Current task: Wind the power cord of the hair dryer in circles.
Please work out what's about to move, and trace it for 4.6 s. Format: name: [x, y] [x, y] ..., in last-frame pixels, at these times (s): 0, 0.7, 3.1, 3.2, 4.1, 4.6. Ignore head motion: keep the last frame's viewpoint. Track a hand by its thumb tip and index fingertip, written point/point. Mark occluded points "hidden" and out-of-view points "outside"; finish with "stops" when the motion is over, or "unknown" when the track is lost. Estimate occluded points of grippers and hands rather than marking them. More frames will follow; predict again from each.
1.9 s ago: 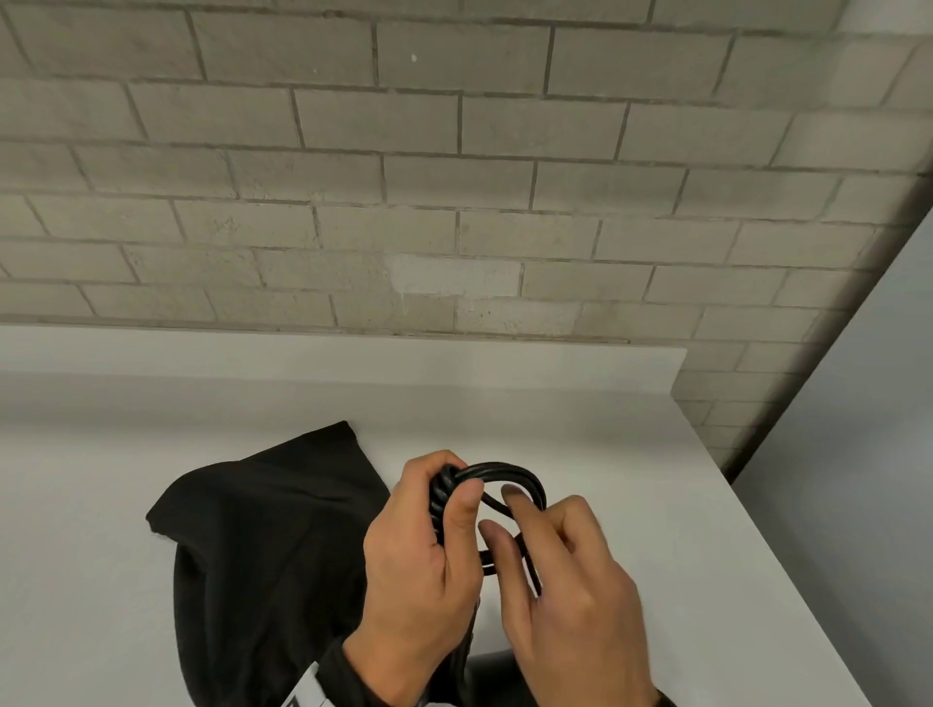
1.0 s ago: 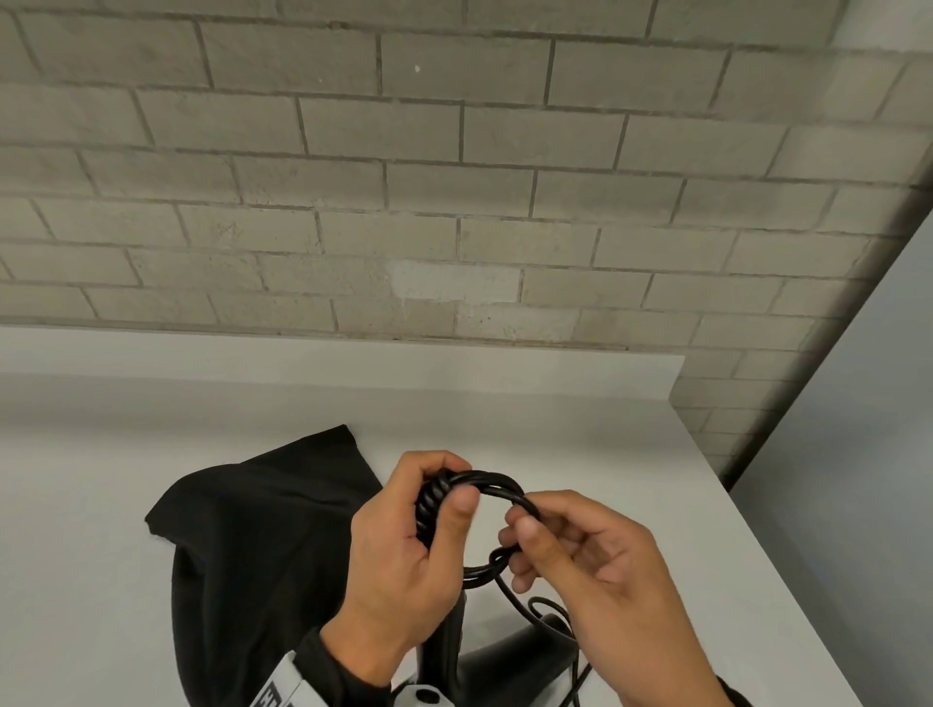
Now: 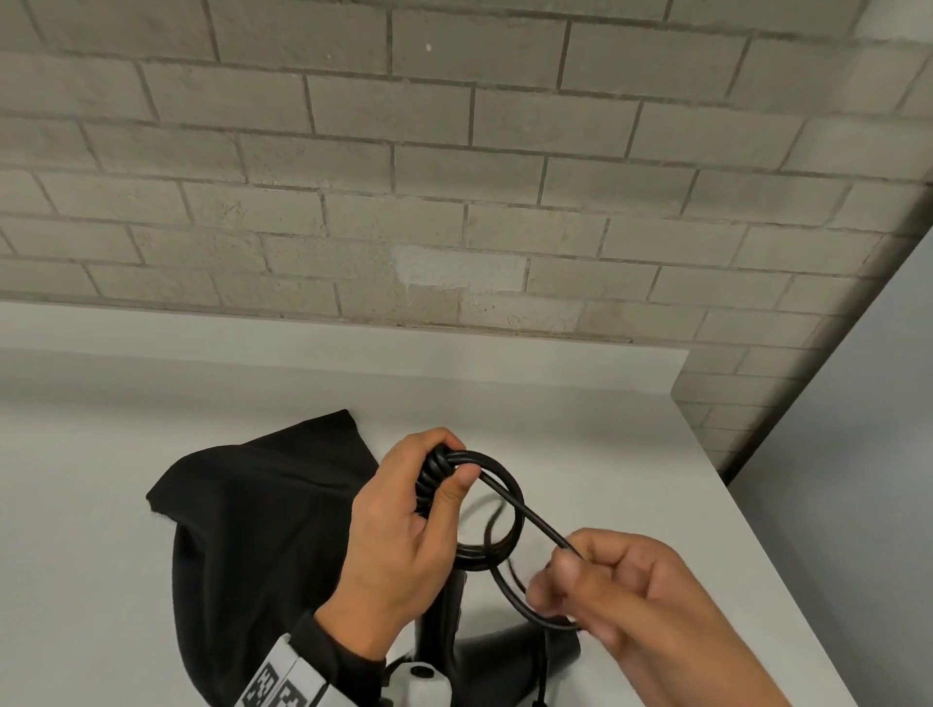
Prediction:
black hair dryer with power cord: [464, 560] [453, 550] [456, 534] [461, 538] [486, 566] [504, 591]
left hand: [472, 469]/[471, 453] [465, 460]/[465, 449] [464, 449]/[464, 444] [468, 453]/[469, 444] [493, 482]/[496, 461] [525, 492]/[504, 496]
right hand: [568, 580]/[556, 604] [662, 640]/[655, 659] unknown

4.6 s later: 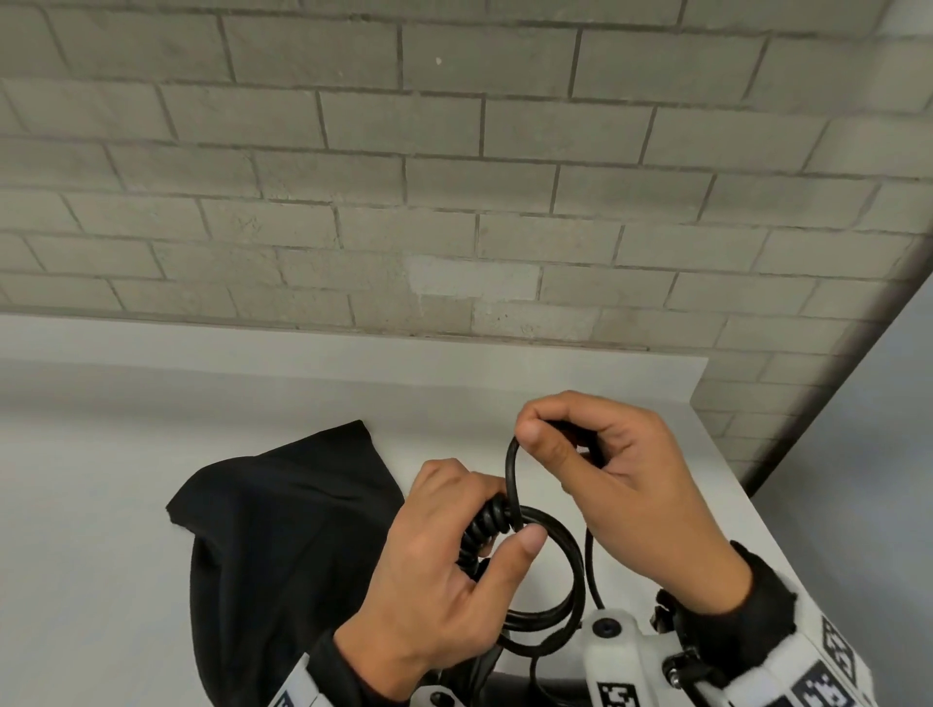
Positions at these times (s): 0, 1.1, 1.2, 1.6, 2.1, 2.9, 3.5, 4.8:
black hair dryer with power cord: [518, 622] [509, 610] [512, 609] [513, 601] [517, 589] [510, 569] [497, 557] [498, 579]
left hand: [539, 518]/[518, 520] [512, 503]/[522, 463] [523, 505]/[535, 490] [521, 509]/[532, 494] [512, 489]/[509, 479] [493, 470]/[491, 476] [482, 462]/[476, 459] [488, 467]/[484, 466]
right hand: [520, 433]/[515, 449] [545, 577]/[542, 575] [549, 570]/[542, 572] [538, 549]/[542, 514] [507, 552]/[501, 560] [560, 565]/[532, 543] [597, 621]/[561, 615] outside

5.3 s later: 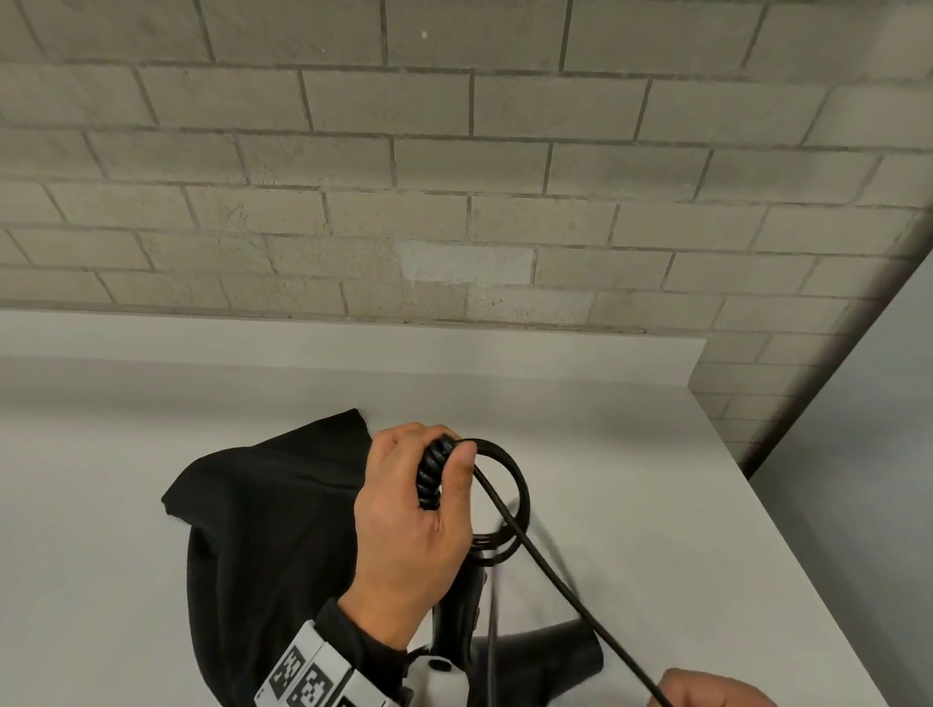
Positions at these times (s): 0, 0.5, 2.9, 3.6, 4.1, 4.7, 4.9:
black hair dryer with power cord: [477, 551] [461, 542] [487, 546] [489, 556] [503, 586] [514, 591] [514, 594]
left hand: [462, 444]/[459, 439] [441, 438]/[444, 437] [475, 447]/[477, 447] [471, 452]/[480, 451] [490, 480]/[502, 482] [521, 507]/[502, 500] [512, 498]/[501, 501]

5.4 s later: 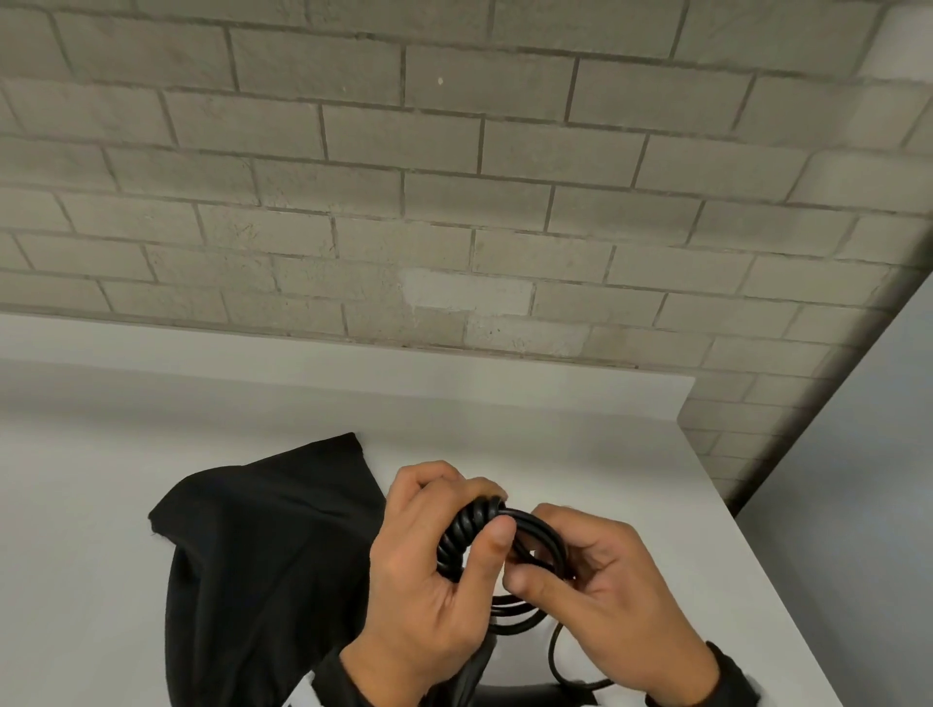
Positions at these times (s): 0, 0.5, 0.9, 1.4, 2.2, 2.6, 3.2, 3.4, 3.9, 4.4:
black hair dryer with power cord: [500, 608] [490, 588] [496, 590] [499, 607] [510, 583] [492, 567] hidden hidden hidden hidden
left hand: [503, 512]/[505, 494] [500, 512]/[515, 480] [485, 499]/[494, 470] [502, 508]/[497, 467] [507, 491]/[503, 462] [490, 482]/[487, 455] unknown
right hand: [506, 574]/[508, 569] [507, 550]/[519, 559] [494, 562]/[521, 489] [486, 573]/[484, 554] [567, 545]/[560, 589] [523, 667]/[543, 629] unknown

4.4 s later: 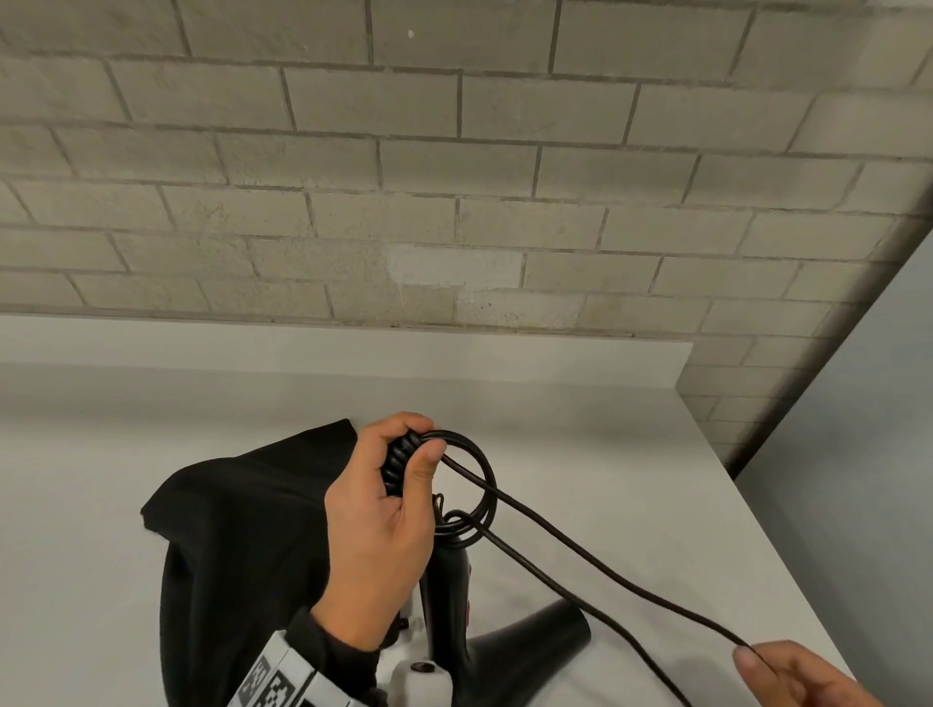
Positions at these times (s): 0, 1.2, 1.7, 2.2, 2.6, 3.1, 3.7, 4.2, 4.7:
black hair dryer with power cord: hidden hidden hidden [475, 559] [482, 561] [490, 572] [510, 612] [503, 597] [497, 593]

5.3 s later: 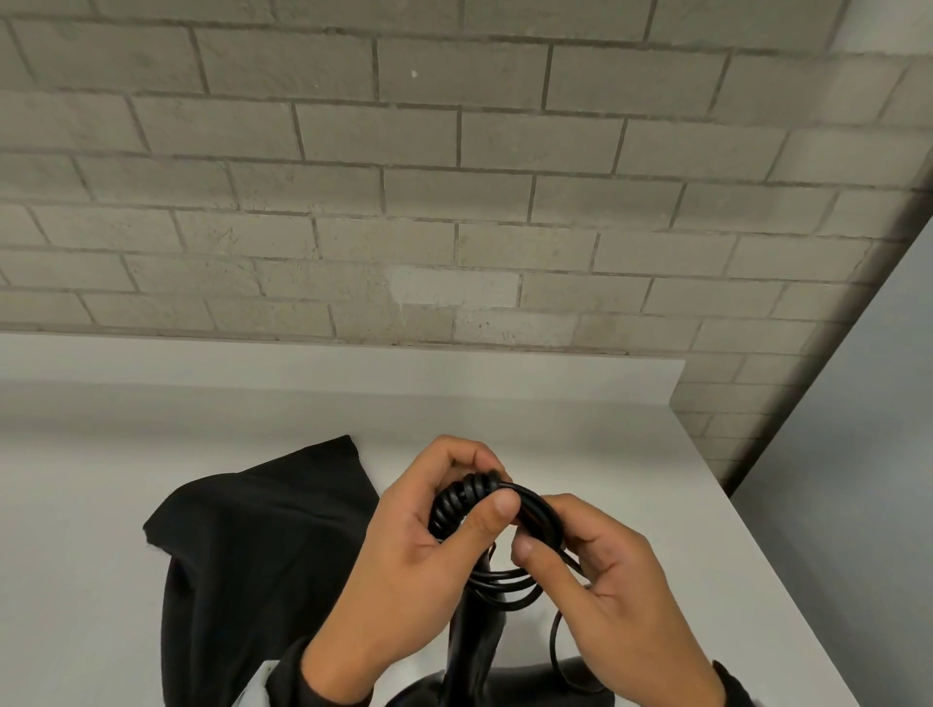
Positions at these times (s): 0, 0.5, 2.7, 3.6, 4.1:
left hand: [519, 496]/[508, 471] [503, 485]/[493, 469] unknown
right hand: [517, 543]/[499, 521] [504, 526]/[512, 509] unknown

